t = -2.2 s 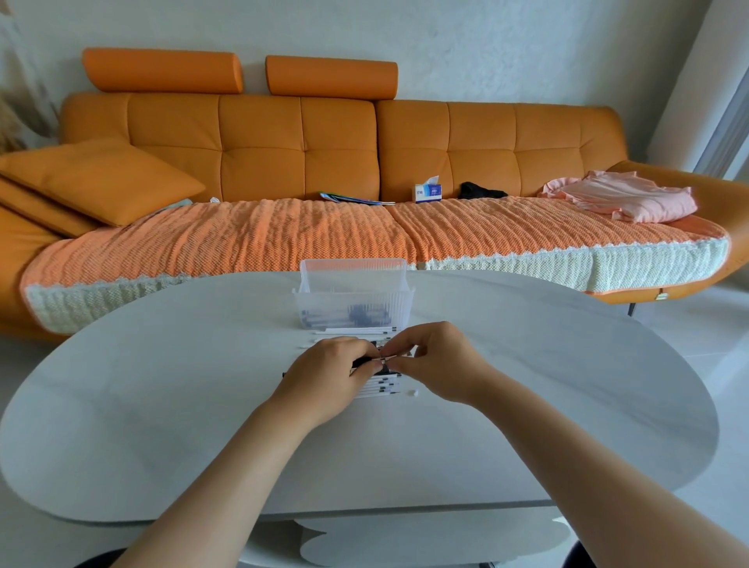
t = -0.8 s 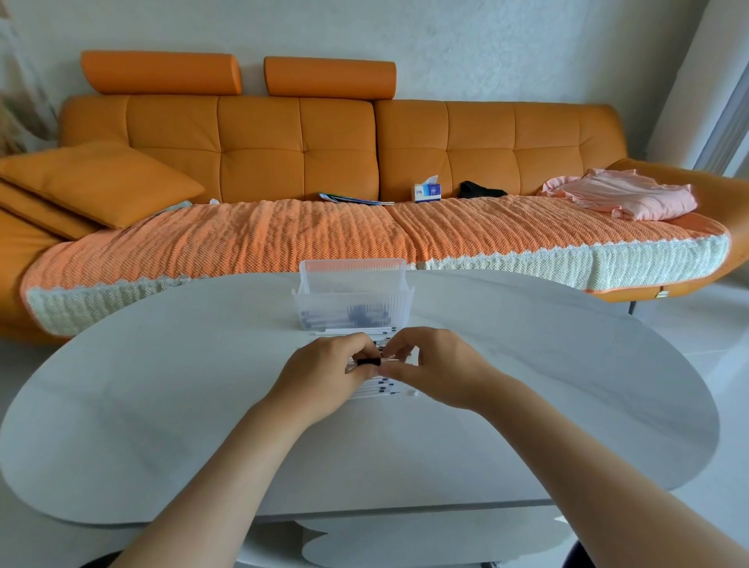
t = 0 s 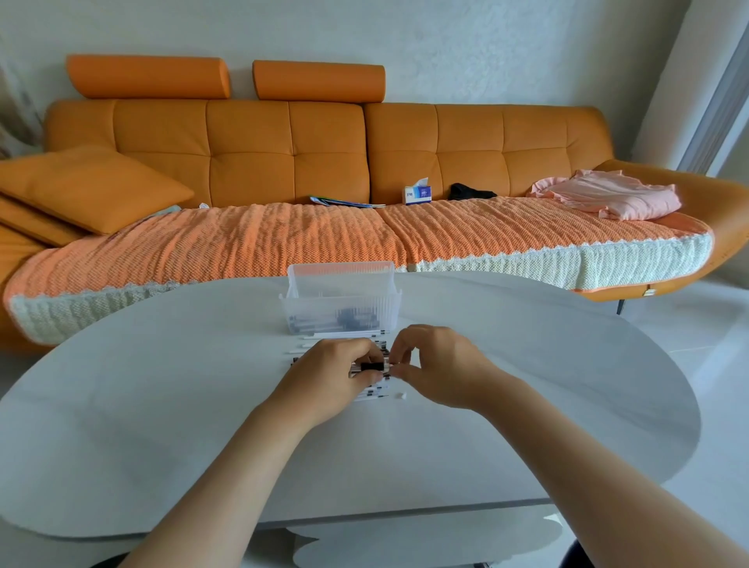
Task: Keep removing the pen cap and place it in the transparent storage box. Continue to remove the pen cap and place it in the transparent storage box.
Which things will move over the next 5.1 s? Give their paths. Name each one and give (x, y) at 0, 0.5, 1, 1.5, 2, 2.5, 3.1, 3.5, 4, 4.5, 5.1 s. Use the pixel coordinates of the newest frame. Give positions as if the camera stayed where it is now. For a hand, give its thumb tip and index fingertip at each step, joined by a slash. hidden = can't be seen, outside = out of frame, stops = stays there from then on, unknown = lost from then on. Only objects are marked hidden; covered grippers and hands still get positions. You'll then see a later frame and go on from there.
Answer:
clear gel pen with black grip: (369, 367) (374, 362) (370, 359) (367, 360) (359, 362) (343, 361) (327, 330) (342, 292) hidden hidden hidden
clear pen cap with black clip: hidden hidden (416, 377) (415, 360) (391, 361) hidden hidden hidden hidden hidden hidden
left hand: (380, 374)/(381, 365) (386, 360)/(392, 363) (371, 351)/(376, 350) (371, 359)/(376, 359) (368, 363)/(375, 360) (341, 364)/(355, 357) (308, 327)/(311, 309) (308, 329)/(303, 287) (317, 331)/(310, 288) (350, 366)/(350, 353) (363, 402)/(362, 396)
right hand: (392, 364)/(394, 364) (400, 359)/(399, 363) (418, 360)/(417, 354) (409, 358)/(405, 357) (384, 361)/(380, 360) (362, 356)/(366, 378) (350, 324)/(334, 323) (364, 278)/(352, 288) (331, 301)/(338, 306) (379, 345)/(370, 351) (403, 387)/(398, 392)

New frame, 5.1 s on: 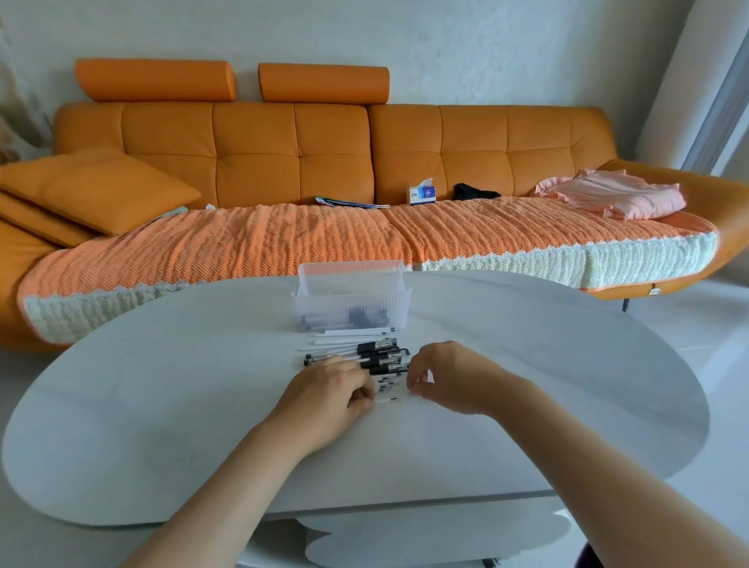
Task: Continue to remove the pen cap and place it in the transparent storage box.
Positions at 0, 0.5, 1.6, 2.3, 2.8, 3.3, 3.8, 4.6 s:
clear gel pen with black grip: (377, 370) (377, 370) (377, 370) (377, 370) (374, 353) (370, 361) stops
clear pen cap with black clip: (399, 370) (399, 370) (399, 370) (399, 370) (397, 352) hidden hidden (424, 370)
left hand: (376, 397)/(374, 391) (365, 370)/(363, 372) (364, 375)/(368, 377) (373, 393)/(376, 365) (366, 369)/(362, 334) (372, 363)/(370, 357) (371, 362)/(365, 362) (367, 358)/(368, 354)
right hand: (414, 382)/(410, 388) (406, 375)/(401, 373) (388, 378)/(395, 391) (404, 361)/(397, 360) (406, 349)/(399, 345) (380, 356)/(374, 361) (384, 356)/(384, 368) (419, 373)/(415, 367)

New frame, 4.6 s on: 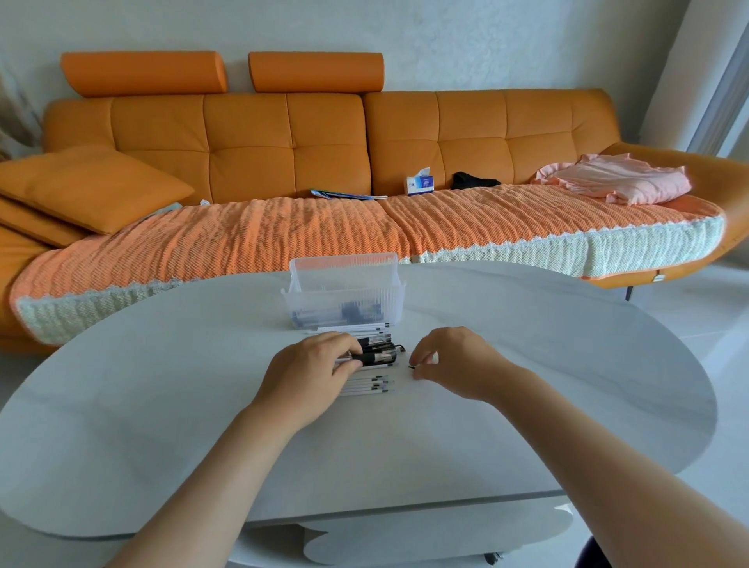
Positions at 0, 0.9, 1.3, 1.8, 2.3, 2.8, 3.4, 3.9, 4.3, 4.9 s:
clear gel pen with black grip: (360, 357) (367, 361) (369, 360) (357, 358) (323, 347) (342, 352) (346, 372) (346, 374) (341, 365) (319, 349)
white pen refill: hidden hidden hidden hidden (364, 349) (375, 353) (401, 356) (420, 359) hidden hidden
left hand: (358, 356)/(360, 352) (370, 360)/(372, 359) (365, 355)/(367, 358) (365, 355)/(361, 356) (333, 347)/(330, 350) (353, 359)/(355, 350) (358, 385)/(360, 372) (359, 395)/(357, 369) (357, 378)/(355, 357) (331, 348)/(330, 342)
right hand: (414, 370)/(409, 364) (388, 362)/(388, 359) (384, 357)/(382, 358) (376, 361)/(375, 358) (393, 343)/(392, 350) (384, 350)/(384, 355) (418, 343)/(416, 345) (410, 336)/(404, 337) (381, 315)/(368, 316) (378, 323)/(372, 327)

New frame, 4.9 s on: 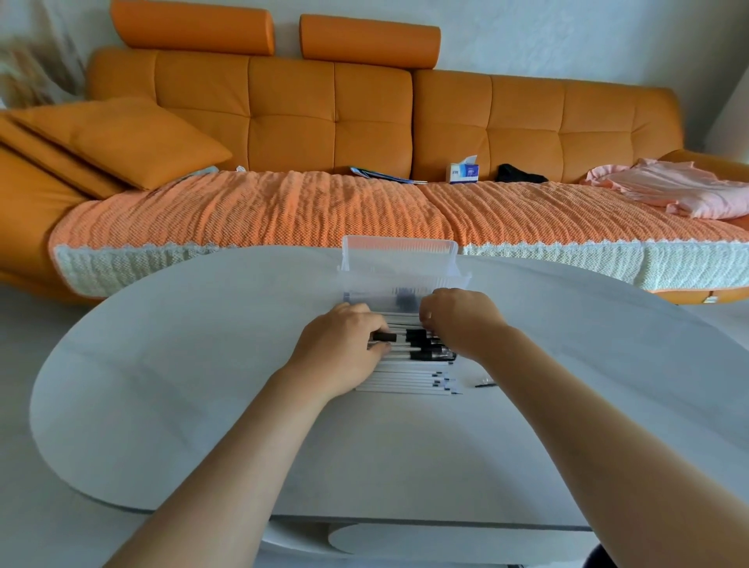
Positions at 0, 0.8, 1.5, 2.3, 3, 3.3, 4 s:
clear gel pen with black grip: (382, 336) (381, 319) (389, 326) (405, 350) (430, 359) (438, 358) (420, 340)
white pen refill: hidden (416, 326) (442, 327) (444, 348) (453, 359) hidden hidden
left hand: (393, 336)/(391, 329) (393, 318)/(393, 314) (403, 323)/(408, 314) (422, 350)/(429, 341) (452, 357)/(454, 355) (457, 359)/(454, 361) (459, 348)/(455, 354)
right hand: (436, 315)/(427, 317) (441, 327)/(428, 326) (489, 331)/(473, 333) (475, 347)/(473, 347) (459, 361)/(456, 364) (468, 362)/(468, 375) (471, 350)/(481, 367)

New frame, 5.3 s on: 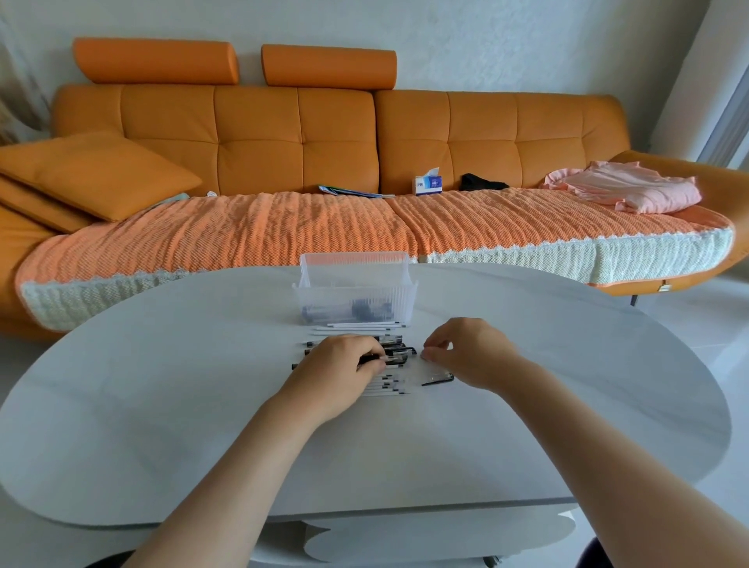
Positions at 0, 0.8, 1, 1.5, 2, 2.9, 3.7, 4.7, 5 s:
clear gel pen with black grip: (366, 358) (369, 356) (369, 355) (373, 351) (383, 355) (382, 360) (386, 362) (363, 347) (352, 341)
clear pen cap with black clip: (438, 379) (438, 379) (438, 379) (438, 379) (438, 379) (438, 379) (432, 360) (380, 348) hidden
small silver pen tip: (424, 355) (400, 351) (397, 354) hidden hidden hidden hidden hidden hidden
left hand: (384, 357)/(387, 355) (385, 356)/(386, 356) (386, 355)/(387, 357) (383, 357)/(382, 355) (394, 359)/(392, 356) (391, 364)/(396, 357) (394, 365)/(402, 361) (367, 351)/(371, 341) (351, 338)/(353, 335)
right hand: (426, 346)/(423, 350) (406, 355)/(401, 348) (400, 358)/(398, 349) (393, 348)/(393, 353) (400, 353)/(402, 359) (427, 363)/(419, 349) (415, 365)/(411, 354) (378, 349)/(382, 371) (375, 342)/(358, 338)

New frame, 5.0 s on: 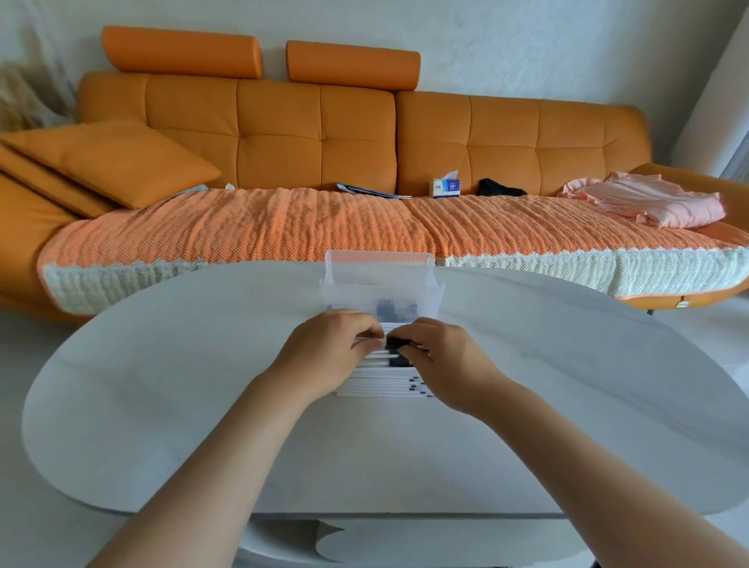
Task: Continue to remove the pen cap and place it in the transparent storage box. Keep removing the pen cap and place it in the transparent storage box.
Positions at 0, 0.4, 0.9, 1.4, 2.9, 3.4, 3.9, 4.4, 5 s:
clear gel pen with black grip: (382, 341) (385, 277) hidden hidden hidden hidden hidden hidden hidden
left hand: (381, 338)/(382, 335) (349, 306)/(343, 269) (359, 313)/(352, 274) (372, 313)/(371, 280) (400, 377)/(398, 378) (396, 360)/(393, 362) (398, 361)/(407, 362) (401, 379)/(408, 380) (400, 390)/(404, 362)
right hand: (405, 343)/(386, 338) (424, 276)/(407, 270) (393, 276)/(375, 286) (407, 278)/(386, 276) (441, 373)/(433, 365) (429, 361)/(431, 362) (424, 361)/(428, 368) (422, 358)/(426, 367) (437, 350)/(430, 349)

